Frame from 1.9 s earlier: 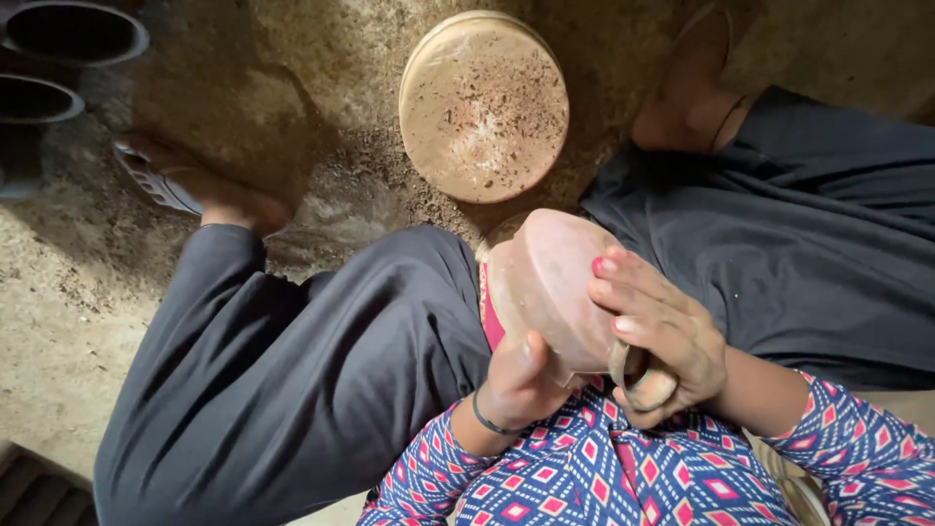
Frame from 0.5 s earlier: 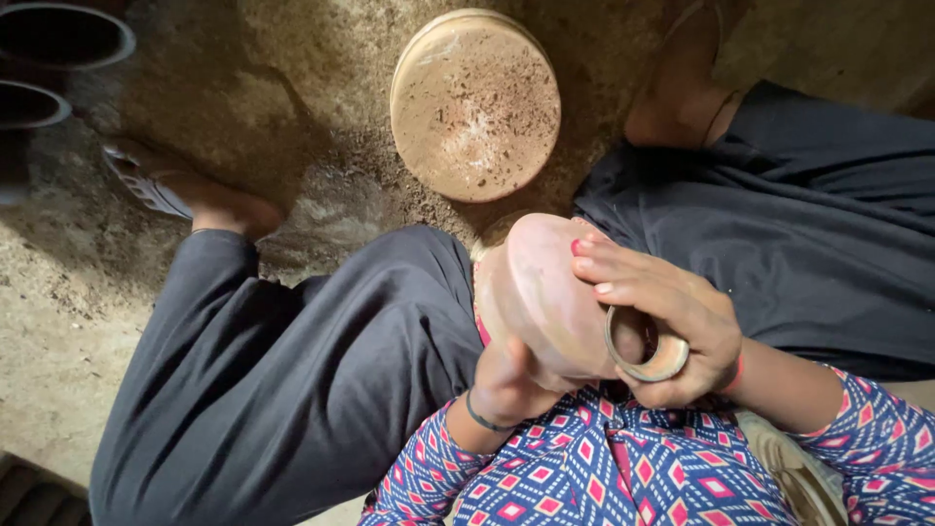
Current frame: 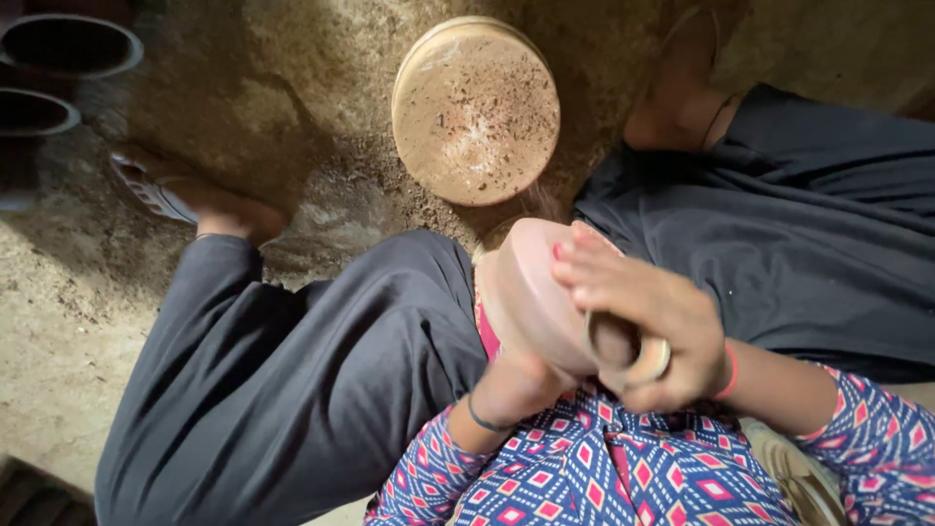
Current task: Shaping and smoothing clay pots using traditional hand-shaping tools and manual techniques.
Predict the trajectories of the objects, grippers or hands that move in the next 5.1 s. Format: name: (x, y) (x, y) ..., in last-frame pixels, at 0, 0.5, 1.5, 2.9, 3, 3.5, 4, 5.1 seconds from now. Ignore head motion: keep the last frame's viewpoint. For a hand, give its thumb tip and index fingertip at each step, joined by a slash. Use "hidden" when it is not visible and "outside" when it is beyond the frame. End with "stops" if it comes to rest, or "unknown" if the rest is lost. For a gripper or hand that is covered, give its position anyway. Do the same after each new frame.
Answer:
small clay pot: (546, 298) (555, 304) (547, 297) (544, 284) (543, 275) (551, 272) (555, 267) (539, 291)
ring-shaped scraping tool: (628, 348) (626, 289) (617, 346) (616, 317) (603, 275) (617, 202) (652, 308) (612, 343)
left hand: (557, 378)/(584, 272) (628, 389)/(648, 343) (525, 332)/(571, 250) (591, 349)/(599, 293) (584, 353)/(605, 318) (516, 340)/(556, 251) (457, 263)/(543, 226) (595, 374)/(615, 332)
right hand: (616, 376)/(584, 274) (617, 318)/(583, 250) (603, 371)/(582, 291) (588, 343)/(578, 264) (584, 295)/(565, 228) (609, 209)/(574, 180) (636, 300)/(624, 224) (592, 375)/(579, 287)

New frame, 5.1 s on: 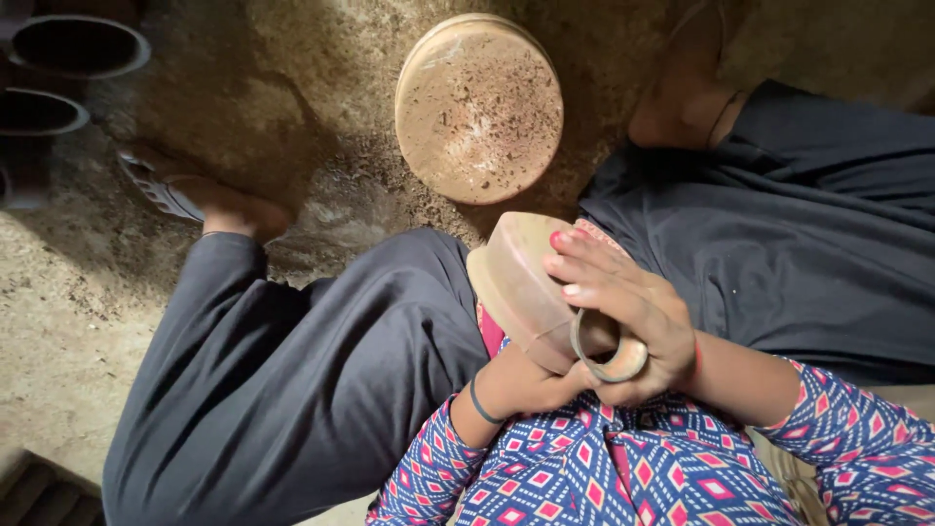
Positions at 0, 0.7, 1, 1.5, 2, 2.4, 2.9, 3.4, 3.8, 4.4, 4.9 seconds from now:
small clay pot: (538, 289) (541, 297) (527, 283) (572, 262) (564, 260) (560, 264) (565, 263) (551, 252) (548, 264) (554, 263) (538, 252)
ring-shaped scraping tool: (608, 343) (624, 339) (641, 347) (656, 217) (553, 323) (563, 319) (556, 317) (553, 299) (630, 310) (596, 311) (599, 317)
left hand: (593, 374)/(614, 332) (442, 335)/(518, 257) (446, 333)/(518, 240) (532, 305)/(566, 306) (511, 294)/(584, 281) (511, 289)/(585, 278) (515, 287)/(581, 280) (513, 271)/(569, 275) (494, 265)/(549, 263) (501, 267)/(550, 275) (501, 279)/(543, 295)
right hand: (587, 376)/(574, 287) (590, 365)/(609, 256) (601, 378)/(605, 282) (634, 207)/(624, 159) (519, 337)/(536, 263) (526, 336)/(544, 260) (522, 333)/(536, 259) (536, 322)/(533, 251) (608, 331)/(587, 260) (586, 333)/(569, 256) (566, 347)/(573, 258)

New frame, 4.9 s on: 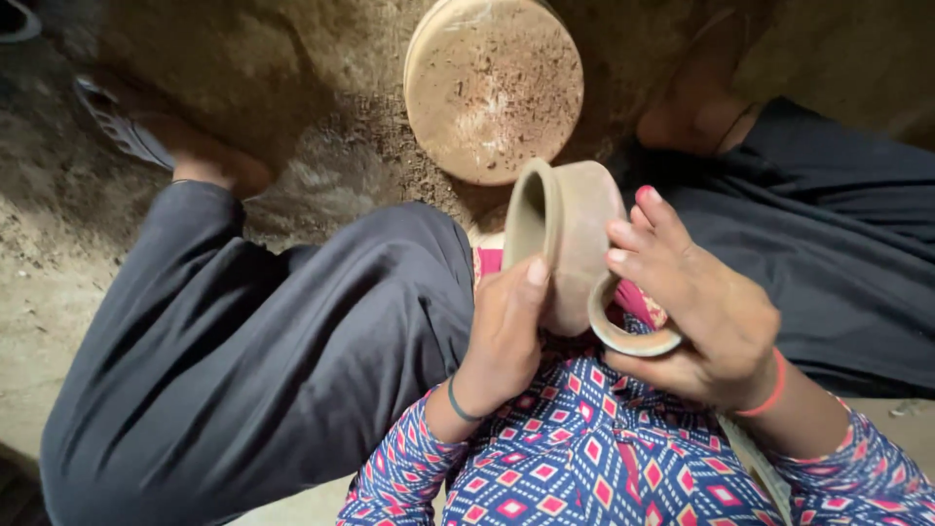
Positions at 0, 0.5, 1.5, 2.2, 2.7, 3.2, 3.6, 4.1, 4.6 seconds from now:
small clay pot: (567, 245) (578, 268) (564, 255) (556, 252) (598, 284) (609, 265) (613, 276) (615, 295) (603, 262)
ring-shaped scraping tool: (636, 314) (715, 273) (706, 324) (595, 322) (575, 192) (669, 265) (628, 332) (713, 188) (606, 318)
left hand: (530, 268)/(562, 290) (516, 251)/(565, 243) (475, 230)/(530, 206) (489, 245)/(542, 223) (630, 373)/(590, 357) (561, 295)/(597, 279) (599, 420)/(590, 367) (591, 405)/(579, 363) (539, 294)/(597, 281)
right hand: (593, 343)/(619, 251) (661, 307)/(683, 224) (658, 322)/(720, 234) (581, 299)/(602, 250) (578, 220)/(550, 202) (619, 284)/(676, 184) (580, 368)/(619, 265) (646, 264)/(671, 181) (567, 316)/(622, 236)

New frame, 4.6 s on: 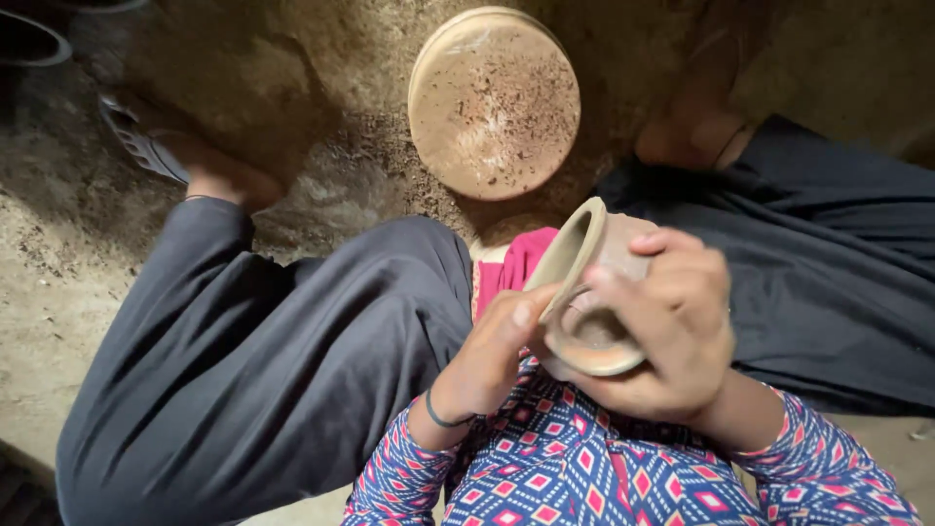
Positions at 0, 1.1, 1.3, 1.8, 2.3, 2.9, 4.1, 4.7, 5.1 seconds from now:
small clay pot: (596, 275) (591, 270) (588, 267) (587, 267) (582, 272) (581, 264) (563, 263) (569, 267) (576, 269)
ring-shaped scraping tool: (598, 332) (580, 335) (578, 331) (579, 319) (604, 311) (608, 306) (653, 306) (657, 304) (664, 286)
left hand: (533, 307)/(590, 293) (521, 300)/(596, 290) (526, 294)/(592, 294) (529, 286)/(586, 303) (529, 267)/(576, 287) (532, 267)/(572, 288) (616, 344)/(590, 266) (616, 346)/(589, 264) (598, 350)/(584, 251)
right hand: (560, 328)/(614, 252) (531, 344)/(571, 279) (529, 340)/(563, 276) (529, 335)/(553, 266) (588, 332)/(581, 265) (589, 326)/(585, 257) (621, 332)/(626, 257) (620, 338)/(621, 260) (622, 328)/(617, 244)

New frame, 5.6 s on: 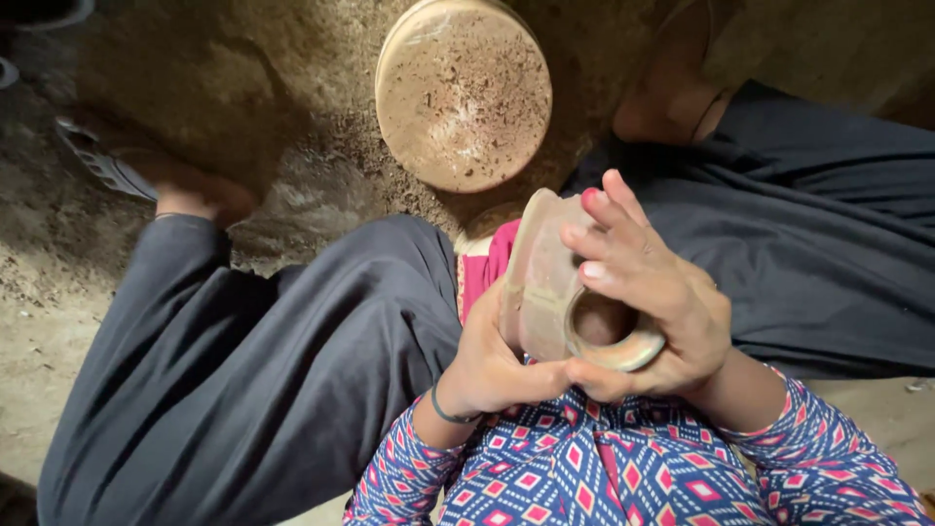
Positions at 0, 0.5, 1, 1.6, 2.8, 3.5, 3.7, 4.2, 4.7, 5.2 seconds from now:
small clay pot: (564, 278) (560, 279) (496, 282) (542, 291) (555, 278) (565, 285) (558, 278) (537, 271) (548, 277) (553, 289)
ring-shaped scraping tool: (614, 329) (616, 348) (698, 290) (633, 336) (603, 278) (646, 231) (630, 344) (609, 320) (616, 298) (634, 277)
left hand: (573, 372)/(573, 252) (568, 383)/(571, 259) (515, 372)/(510, 223) (557, 385)/(557, 273) (530, 375)/(576, 281) (577, 343)/(575, 344) (530, 333)/(583, 295) (512, 356)/(577, 275) (501, 341)/(580, 272) (544, 380)/(586, 302)
right hand: (567, 372)/(594, 266) (566, 398)/(591, 287) (643, 317)/(651, 236) (603, 382)/(603, 283) (588, 328)/(578, 224) (679, 246)/(615, 178) (612, 360)/(611, 263) (577, 344)/(574, 267) (587, 328)/(577, 245) (607, 318)/(585, 233)

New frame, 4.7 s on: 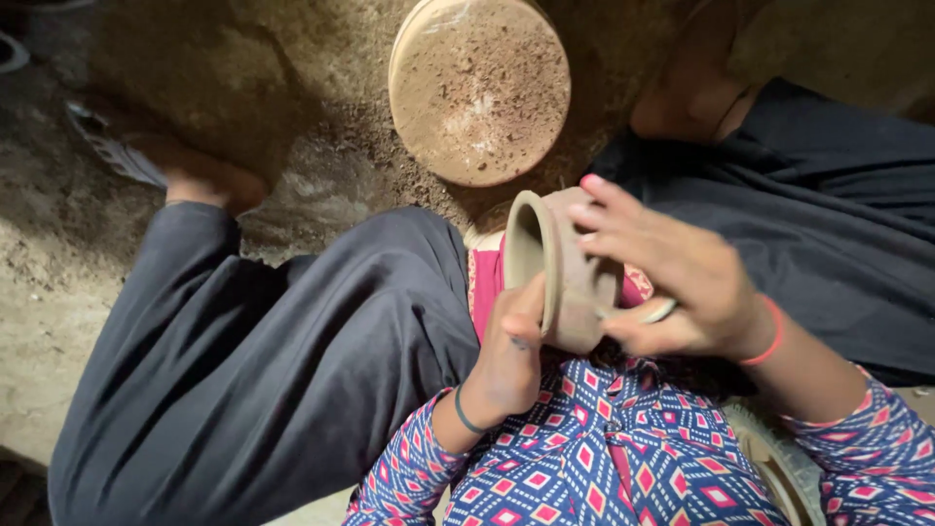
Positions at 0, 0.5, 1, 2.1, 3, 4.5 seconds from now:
small clay pot: (564, 269) (569, 282) (573, 285) (572, 284) (587, 278) (580, 279)
ring-shaped scraping tool: (634, 292) (654, 271) (665, 285) (639, 293) (613, 438) (608, 324)
left hand: (515, 332)/(596, 265) (559, 374)/(601, 296) (639, 384)/(606, 330) (628, 365)/(596, 338) (516, 282)/(599, 270) (551, 295)/(593, 301)
right hand: (603, 323)/(595, 236) (624, 312)/(604, 225) (650, 325)/(608, 226) (639, 332)/(587, 241) (598, 436)/(571, 335) (575, 349)/(569, 265)

